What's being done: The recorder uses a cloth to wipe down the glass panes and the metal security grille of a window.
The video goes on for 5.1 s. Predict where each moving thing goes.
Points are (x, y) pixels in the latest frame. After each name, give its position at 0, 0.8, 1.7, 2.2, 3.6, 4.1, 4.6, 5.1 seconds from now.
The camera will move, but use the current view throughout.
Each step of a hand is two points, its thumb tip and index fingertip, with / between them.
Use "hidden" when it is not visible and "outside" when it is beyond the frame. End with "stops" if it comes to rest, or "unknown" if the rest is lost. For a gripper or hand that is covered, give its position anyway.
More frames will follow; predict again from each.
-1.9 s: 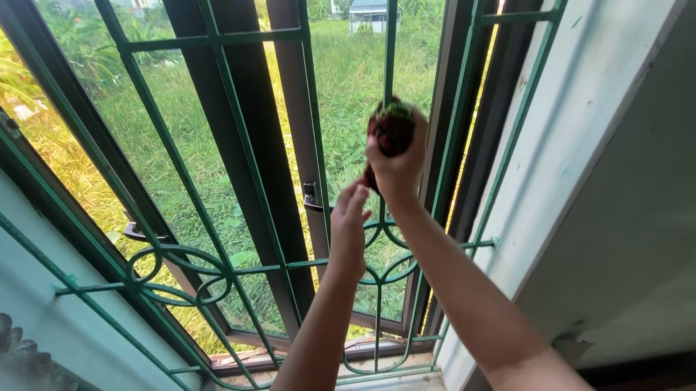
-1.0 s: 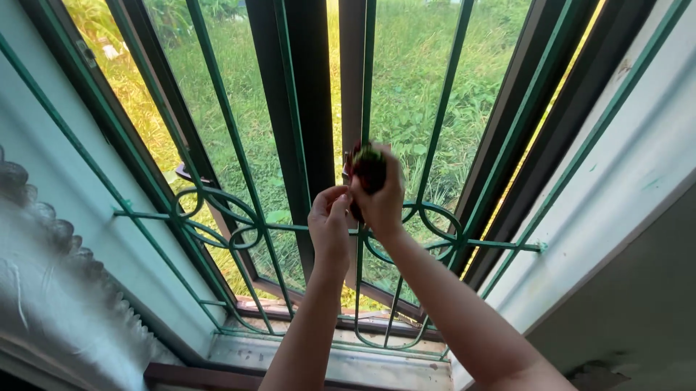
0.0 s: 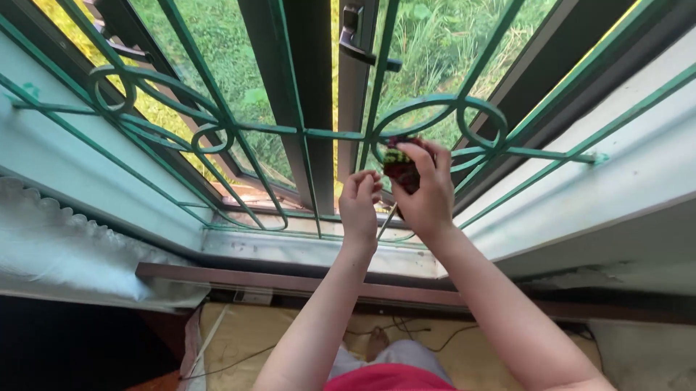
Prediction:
dark red and green patterned cloth: (403, 166) (370, 156) (689, 134) hidden hidden hidden hidden hidden
left hand: (369, 176)/(375, 172) (345, 176)/(351, 172) (682, 161)/(682, 53) unknown
right hand: (391, 179)/(401, 147) (358, 179)/(359, 158) (612, 142)/outside unknown

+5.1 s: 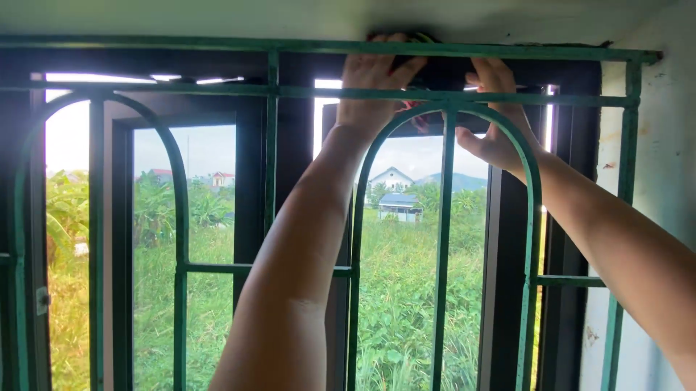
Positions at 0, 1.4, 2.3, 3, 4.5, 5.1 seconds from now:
dark red and green patterned cloth: (405, 67) (507, 86) (466, 122) (519, 205) (401, 152) (344, 291)
left hand: (411, 80)/(425, 53) (429, 120)/(431, 68) (381, 182)/(379, 163) (301, 270)/(317, 264) (318, 260)/(323, 252) (309, 255)/(312, 249)
right hand: (457, 130)/(480, 52) (497, 108)/(492, 78) (465, 135)/(459, 113) (505, 209)/(532, 182) (392, 151)/(405, 135) (318, 277)/(317, 265)

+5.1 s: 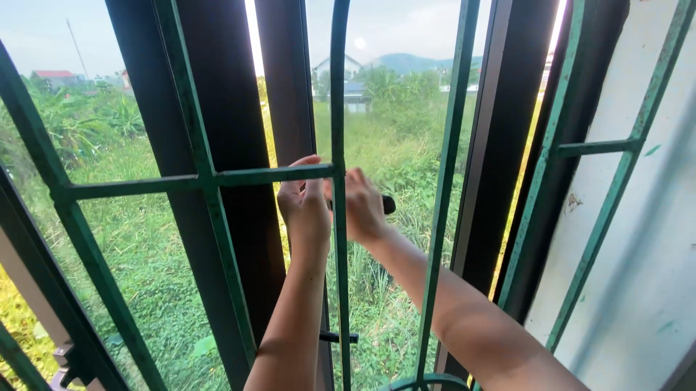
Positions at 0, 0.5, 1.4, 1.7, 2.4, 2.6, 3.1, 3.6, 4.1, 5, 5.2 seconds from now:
dark red and green patterned cloth: (361, 202) (309, 15) outside (291, 106) (322, 193) (314, 215) (339, 266) (369, 165) outside (385, 235) (384, 203)
left hand: (316, 168)/(317, 160) (316, 170)/(317, 160) (306, 161)/(279, 129) (311, 168)/(281, 137) (319, 255)/(304, 236) (320, 265)/(300, 248) (326, 270)/(312, 246) (326, 235)/(314, 211) (339, 201)/(335, 179) (340, 243)/(337, 221) (327, 260)/(330, 243)
right hand: (325, 191)/(324, 177) (313, 22)/outside outside (278, 118)/(269, 95) (323, 210)/(316, 191) (318, 224)/(311, 209) (331, 270)/(321, 264) (372, 174)/(364, 149) (431, 16)/outside (392, 246)/(383, 228) (385, 215)/(379, 198)

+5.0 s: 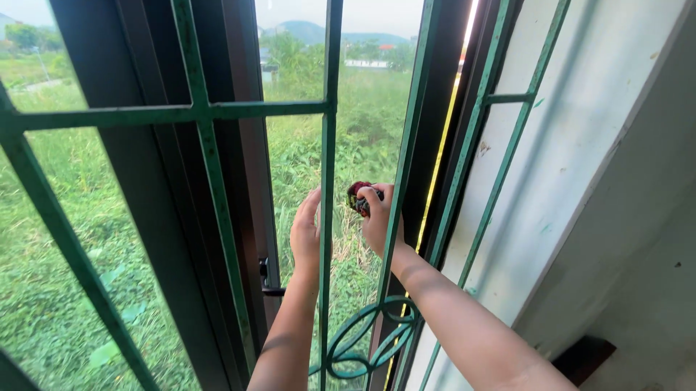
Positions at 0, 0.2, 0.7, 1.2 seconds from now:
dark red and green patterned cloth: (364, 199) (363, 166) (337, 214) (329, 257)
left hand: (326, 207)/(320, 188) (314, 226)/(313, 212) (306, 258)/(303, 247) (302, 268)/(299, 258)
right hand: (371, 209)/(363, 192) (364, 179)/(360, 161) (336, 223)/(327, 205) (333, 262)/(319, 253)

